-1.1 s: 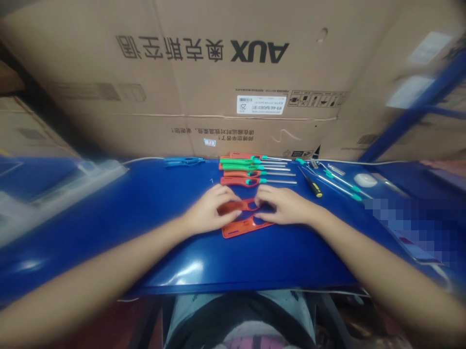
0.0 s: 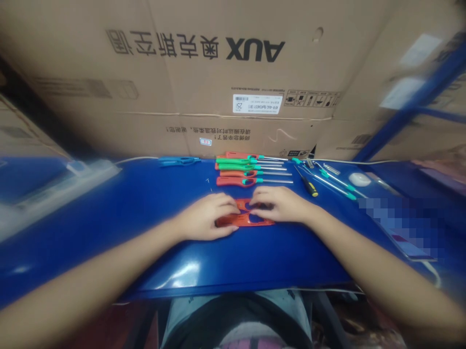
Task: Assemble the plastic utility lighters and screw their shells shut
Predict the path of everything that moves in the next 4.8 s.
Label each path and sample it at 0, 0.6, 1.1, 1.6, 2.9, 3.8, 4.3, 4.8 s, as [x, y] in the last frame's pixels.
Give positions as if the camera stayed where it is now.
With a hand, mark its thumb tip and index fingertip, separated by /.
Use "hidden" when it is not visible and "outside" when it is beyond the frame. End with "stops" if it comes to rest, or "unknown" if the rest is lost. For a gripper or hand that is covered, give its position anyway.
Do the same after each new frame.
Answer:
orange lighter shell half: [244, 221] [242, 220] [235, 218] [238, 219] [238, 219] [237, 218] stops
metal nozzle tube with green tip: [331, 184] [322, 179] [290, 166] [258, 199] [256, 202] [264, 215] stops
left hand: [236, 228]/[241, 217] [230, 224]/[237, 217] [222, 225]/[228, 216] [238, 217]/[240, 203] [231, 209]/[240, 202] [228, 219]/[238, 214] [230, 215]/[234, 214] [230, 213]/[231, 215]
right hand: [253, 212]/[251, 208] [326, 186]/[322, 184] [289, 175]/[284, 174] [261, 204]/[253, 199] [255, 203]/[259, 213] [267, 218]/[265, 221] [269, 216]/[270, 221] [262, 217]/[264, 217]

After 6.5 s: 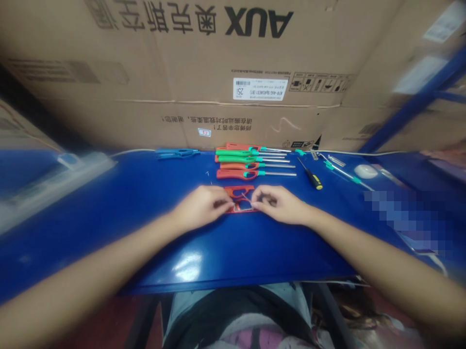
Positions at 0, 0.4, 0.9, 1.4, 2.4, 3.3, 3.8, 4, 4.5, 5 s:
left hand: [233, 204]/[232, 208] [232, 205]/[233, 208] [232, 209]/[235, 212] [227, 215]/[235, 214] [234, 214]/[241, 208] [236, 212]/[247, 213] stops
right hand: [252, 205]/[254, 206] [255, 210]/[249, 206] [254, 210]/[254, 210] [256, 211]/[254, 211] [254, 209]/[250, 210] [261, 209]/[256, 210] stops

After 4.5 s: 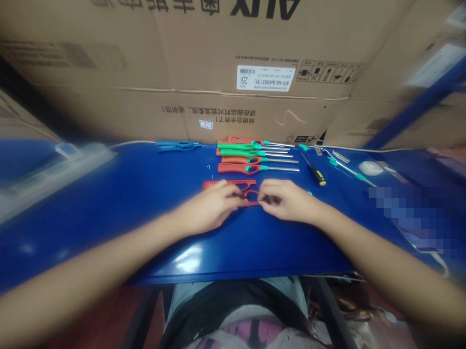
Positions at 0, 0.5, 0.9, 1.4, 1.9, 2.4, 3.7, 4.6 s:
metal nozzle tube with green tip: [272, 201] [273, 199] [281, 195] [281, 195] [281, 195] [281, 195] hidden [279, 200]
green plastic trigger: hidden hidden hidden hidden [332, 160] [311, 153] [254, 195] [250, 200]
left hand: [236, 207]/[247, 207] [236, 205]/[249, 205] [235, 206]/[249, 203] [234, 210]/[252, 212] [239, 215]/[252, 213] [236, 198]/[243, 193] [239, 204]/[244, 198] [239, 207]/[245, 200]
right hand: [262, 202]/[261, 206] [264, 203]/[258, 204] [298, 163]/[293, 158] [327, 165]/[330, 158] [329, 166]/[334, 159] [311, 158]/[313, 159] [264, 196]/[264, 198] [263, 201]/[263, 205]

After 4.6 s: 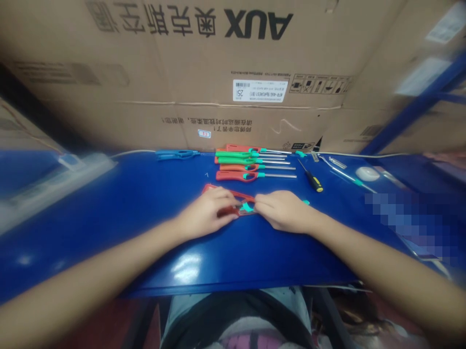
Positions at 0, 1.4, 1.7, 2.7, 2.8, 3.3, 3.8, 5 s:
right hand: [260, 208]/[261, 213] [258, 211]/[254, 213] [257, 212]/[250, 211] [260, 212]/[261, 214] [259, 212]/[256, 212] [255, 212]/[255, 215] [254, 214]/[255, 215] [256, 217]/[257, 218]

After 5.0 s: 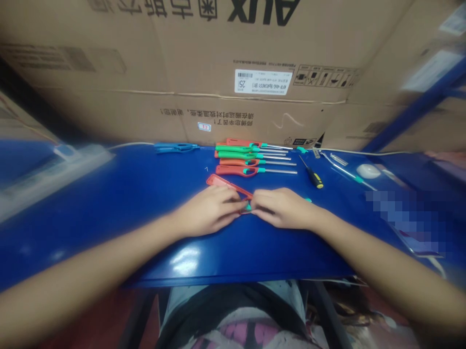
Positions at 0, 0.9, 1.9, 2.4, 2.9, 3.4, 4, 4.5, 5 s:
small piezo igniter with wire: hidden [316, 153] [319, 156] [320, 157] [320, 162] [250, 197] [235, 188] [242, 199] [246, 204]
left hand: [238, 214]/[249, 206] [239, 217]/[250, 211] [239, 227]/[254, 218] [229, 221]/[250, 217] [231, 219]/[250, 216] [243, 205]/[248, 190] [237, 192]/[237, 195] [242, 203]/[241, 205] [242, 209]/[243, 208]
right hand: [255, 212]/[256, 213] [255, 204]/[254, 205] [306, 156]/[298, 152] [313, 159]/[311, 160] [315, 166]/[319, 167] [247, 207]/[254, 202] [253, 214]/[248, 209] [250, 208]/[256, 205] [249, 207]/[252, 208]

